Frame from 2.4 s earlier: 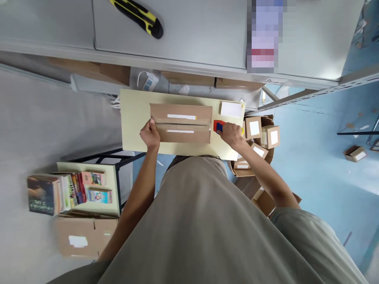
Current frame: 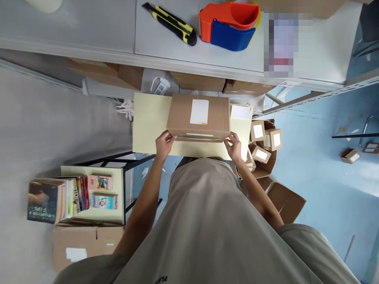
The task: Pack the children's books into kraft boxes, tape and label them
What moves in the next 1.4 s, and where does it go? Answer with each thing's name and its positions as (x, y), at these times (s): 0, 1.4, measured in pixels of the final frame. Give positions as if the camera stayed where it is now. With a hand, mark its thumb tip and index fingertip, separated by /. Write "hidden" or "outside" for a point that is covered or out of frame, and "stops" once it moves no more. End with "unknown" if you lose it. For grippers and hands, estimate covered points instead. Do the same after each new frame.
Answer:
kraft cardboard box: (198, 118) (186, 128)
left hand: (176, 136)/(175, 132) (231, 114)/(229, 112)
right hand: (223, 137)/(222, 135) (245, 116)/(243, 117)

